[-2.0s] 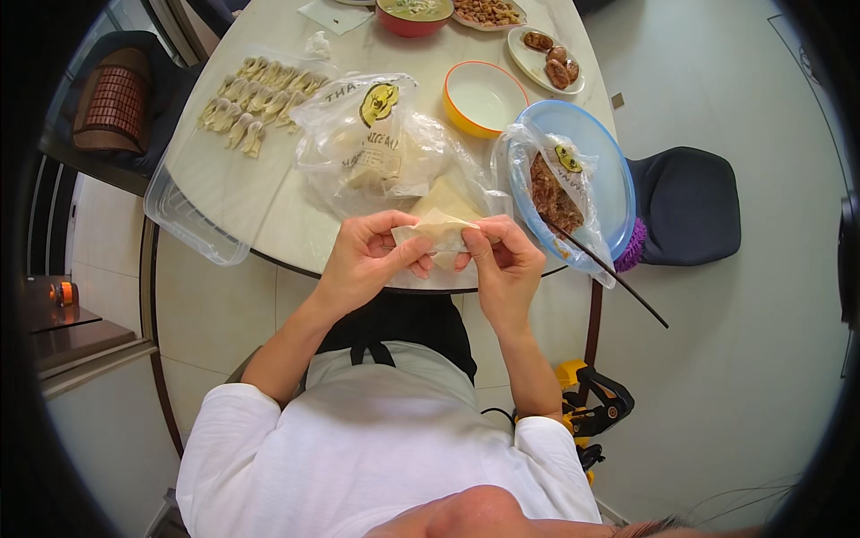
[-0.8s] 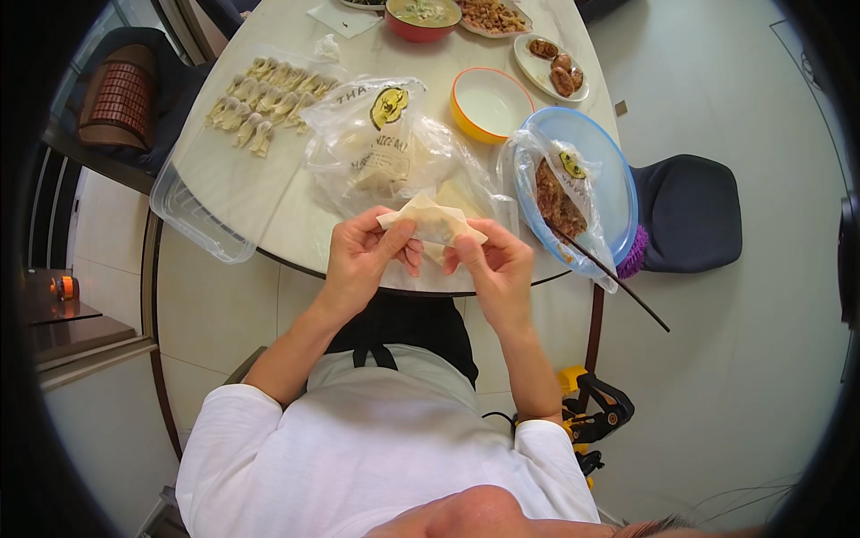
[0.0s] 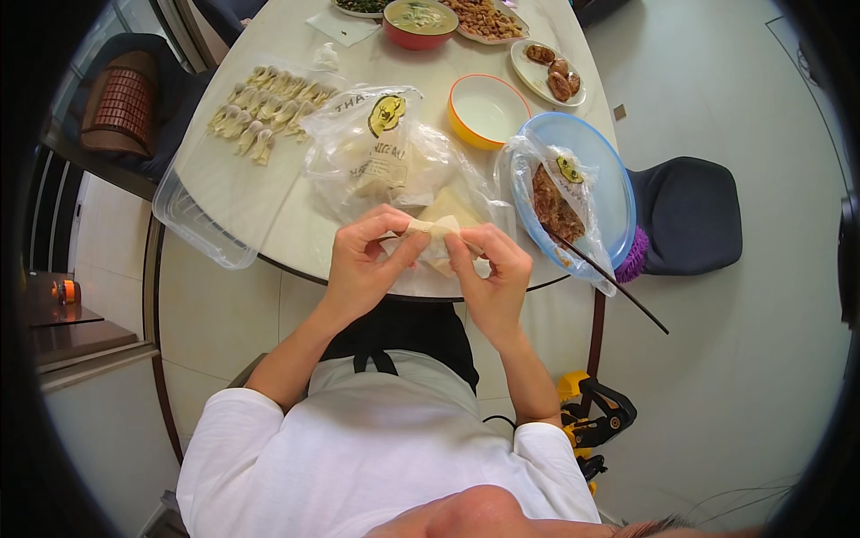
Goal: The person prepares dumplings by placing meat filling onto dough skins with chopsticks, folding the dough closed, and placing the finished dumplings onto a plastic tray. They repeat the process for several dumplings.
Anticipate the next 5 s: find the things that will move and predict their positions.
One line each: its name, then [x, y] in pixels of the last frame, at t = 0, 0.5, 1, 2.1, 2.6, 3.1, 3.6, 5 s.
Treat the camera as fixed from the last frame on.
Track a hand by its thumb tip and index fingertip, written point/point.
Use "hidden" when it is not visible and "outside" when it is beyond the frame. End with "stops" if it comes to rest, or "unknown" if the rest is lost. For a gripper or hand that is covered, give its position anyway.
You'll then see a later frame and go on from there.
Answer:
folded pale dough skin: [433, 235] [430, 232] [430, 238] [260, 67] [284, 130] [285, 142] [201, 144] hidden
left hand: [425, 239]/[427, 231] [420, 242]/[426, 234] [421, 243]/[425, 235] [241, 59]/[243, 60] [256, 138]/[256, 139] [256, 160]/[256, 158] [194, 156]/[190, 143] [197, 115]/[189, 97]
right hand: [448, 241]/[449, 233] [452, 238]/[452, 234] [441, 238]/[447, 236] [461, 279]/[454, 253] [469, 279]/[463, 256] [469, 279]/[463, 259] [458, 277]/[450, 262] [478, 269]/[477, 252]

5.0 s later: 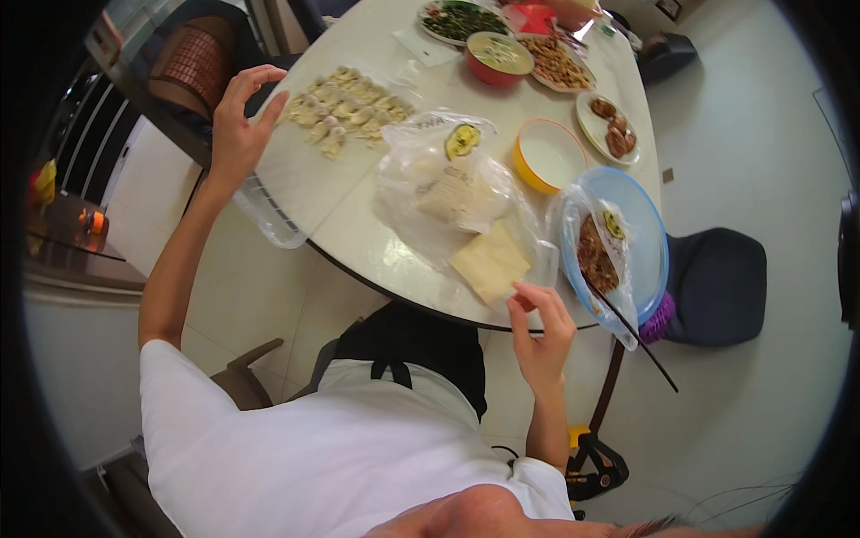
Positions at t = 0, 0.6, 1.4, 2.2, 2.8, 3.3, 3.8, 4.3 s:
square dumpling dough skin: [489, 262] [489, 262] [489, 262] [489, 262] [498, 255] [512, 245] [492, 262] [513, 274]
left hand: [285, 93]/[281, 74] [449, 275]/[461, 270] [452, 299]/[469, 290] [478, 298]/[496, 291] [479, 296]/[488, 290] [475, 305]/[481, 299] [489, 249]/[509, 238] [518, 265]/[529, 250]
right hand: [517, 301]/[519, 285] [488, 298]/[494, 294] [493, 292]/[498, 287] [499, 282]/[499, 283] [508, 287]/[504, 281] [539, 235]/[539, 229] [534, 327]/[537, 321] [621, 333]/[631, 328]

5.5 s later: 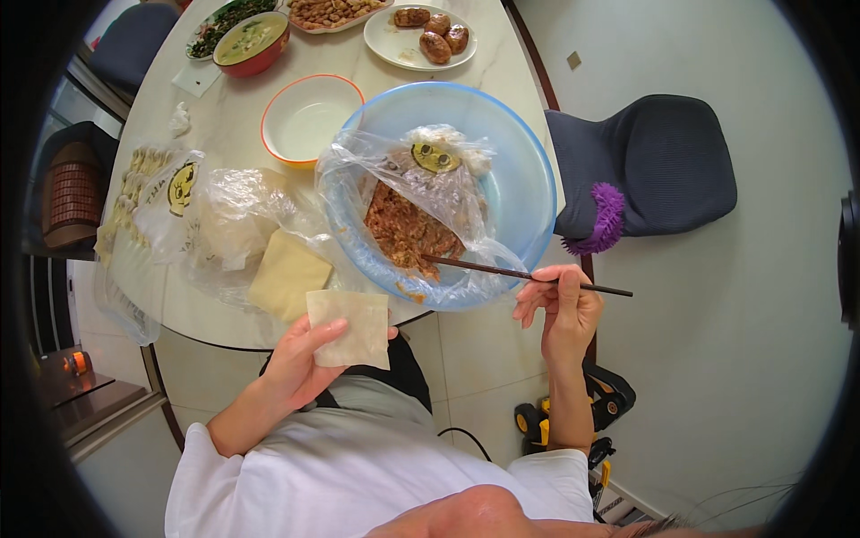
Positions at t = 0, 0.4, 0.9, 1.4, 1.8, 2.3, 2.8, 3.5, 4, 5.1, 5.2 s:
square dumpling dough skin: [348, 328] [349, 330] [342, 329] [332, 333] [322, 337] [322, 338] [320, 333] [344, 313] [346, 315] [336, 305] [340, 313]
dark wooden chopsticks: [527, 276] [513, 290] [504, 300] [499, 319] [501, 265] [497, 277] [490, 322] [509, 301] [511, 324] [399, 452] [385, 455]
left hand: [342, 320]/[366, 299] [342, 323]/[367, 301] [329, 329]/[347, 303] [322, 337]/[345, 290] [309, 341]/[330, 298] [309, 343]/[330, 299] [306, 337]/[327, 294] [331, 318]/[355, 273] [316, 309]/[358, 271] [285, 284]/[337, 264] [287, 290]/[343, 267]
right hand: [572, 271]/[535, 276] [563, 296]/[521, 295] [566, 313]/[526, 302] [562, 313]/[522, 299] [544, 238]/[506, 233] [571, 265]/[526, 249] [568, 321]/[528, 304] [584, 307]/[548, 291] [594, 326]/[556, 306] [492, 450]/[475, 432] [479, 449]/[461, 432]

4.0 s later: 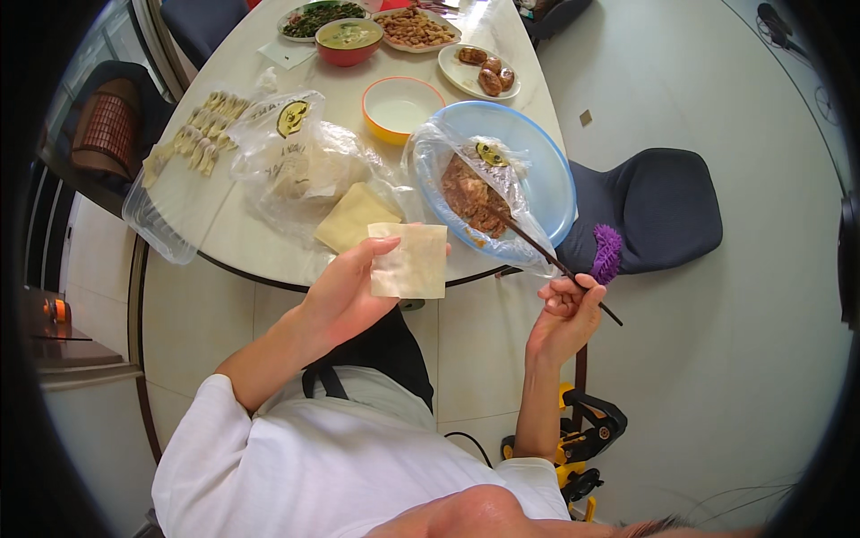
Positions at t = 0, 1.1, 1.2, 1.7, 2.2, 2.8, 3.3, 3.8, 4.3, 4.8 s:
square dumpling dough skin: [407, 261] [396, 254] [400, 260] [394, 256] [394, 256] [383, 255] [352, 236] [346, 228] [332, 215] [341, 215]
dark wooden chopsticks: [554, 261] [479, 337] [469, 336] [483, 327] [477, 328] [536, 282] [523, 260] stops
dollop of meat filling: hidden [392, 252] [396, 259] [393, 254] [392, 251] [383, 253] [355, 236] [347, 227] [334, 211] [343, 209]
left hand: [395, 237]/[424, 227] [364, 219]/[408, 217] [368, 221]/[412, 220] [362, 219]/[410, 216] [362, 222]/[408, 216] [362, 233]/[385, 222] [332, 213]/[368, 202] [311, 209]/[349, 194] [301, 195]/[337, 177] [309, 195]/[352, 182]
right hand: [607, 293]/[576, 277] [534, 383]/[516, 371] [524, 380]/[505, 369] [542, 370]/[522, 360] [544, 370]/[517, 357] [574, 310]/[554, 300] [528, 308]/[526, 314] [430, 124]/[414, 115] [425, 111]/[407, 103] [354, 241]/[322, 227]

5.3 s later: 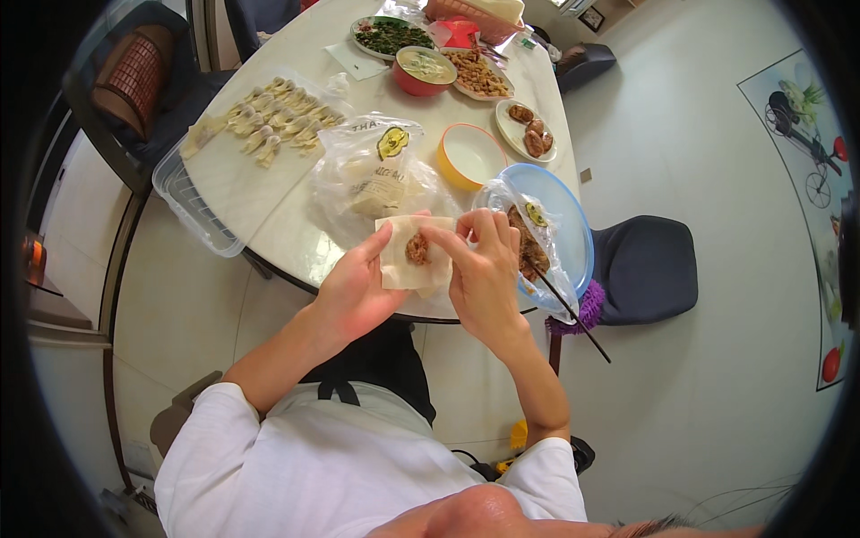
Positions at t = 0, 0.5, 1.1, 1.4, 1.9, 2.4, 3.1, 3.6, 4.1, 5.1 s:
square dumpling dough skin: [414, 252] [410, 247] [420, 258] [422, 256] [423, 264] [429, 270] [432, 277] [432, 281] [431, 276] [427, 272]
left hand: [387, 221]/[426, 215] [382, 219]/[420, 208] [389, 226]/[432, 229] [425, 276]/[444, 246] [413, 266]/[436, 255] [412, 270]/[429, 262] [412, 281]/[421, 263] [410, 278]/[424, 266] [419, 289]/[424, 266] [418, 288]/[426, 262]
right hand: [456, 257]/[432, 229] [444, 309]/[416, 279] [424, 291]/[419, 267] [443, 271]/[459, 242] [437, 276]/[469, 247] [428, 291]/[439, 268] [437, 289]/[445, 269] [441, 292]/[441, 276] [431, 291]/[438, 273] [432, 285]/[434, 253]

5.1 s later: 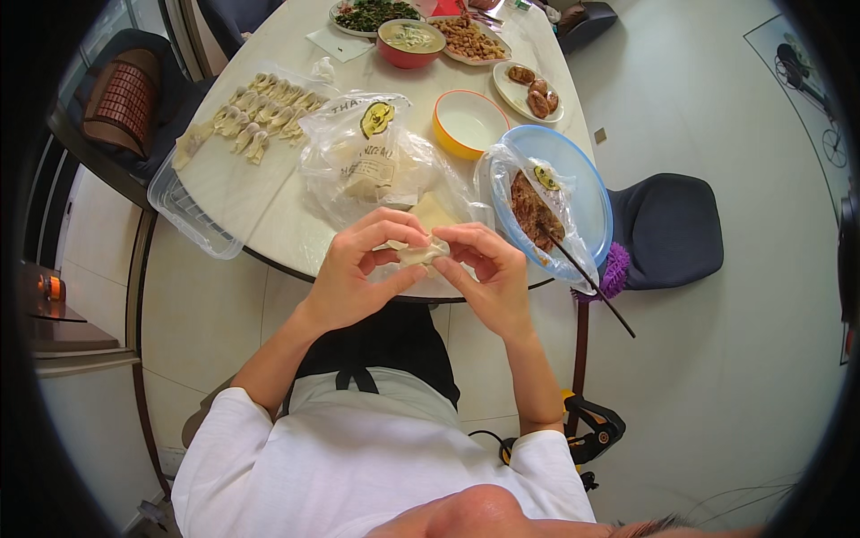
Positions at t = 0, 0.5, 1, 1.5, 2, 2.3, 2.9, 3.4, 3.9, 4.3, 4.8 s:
square dumpling dough skin: [425, 252] [429, 255] [286, 193] [277, 145] [265, 148] stops
square dumpling dough skin: [433, 214] [433, 214] [433, 214] [433, 214] [433, 214] [433, 214] [433, 214] [433, 214] [417, 227] [441, 198] [465, 234]
left hand: [422, 269]/[427, 241] [412, 259]/[416, 247] [281, 200]/[281, 188] [273, 155]/[271, 154] [251, 162]/[248, 154] [250, 151]/[254, 145] [302, 176]/[317, 162] [382, 254]/[388, 245] [411, 293]/[425, 275] [439, 264]/[448, 243] [451, 247]/[467, 221]
right hand: [437, 264]/[436, 230] [435, 271]/[436, 227] [441, 281]/[442, 235] [442, 287]/[441, 246] [447, 285]/[443, 253] [443, 285]/[440, 256] [429, 269]/[430, 254] [435, 262]/[437, 260] [450, 223]/[450, 223] [474, 191]/[473, 190] [529, 321]/[531, 304]

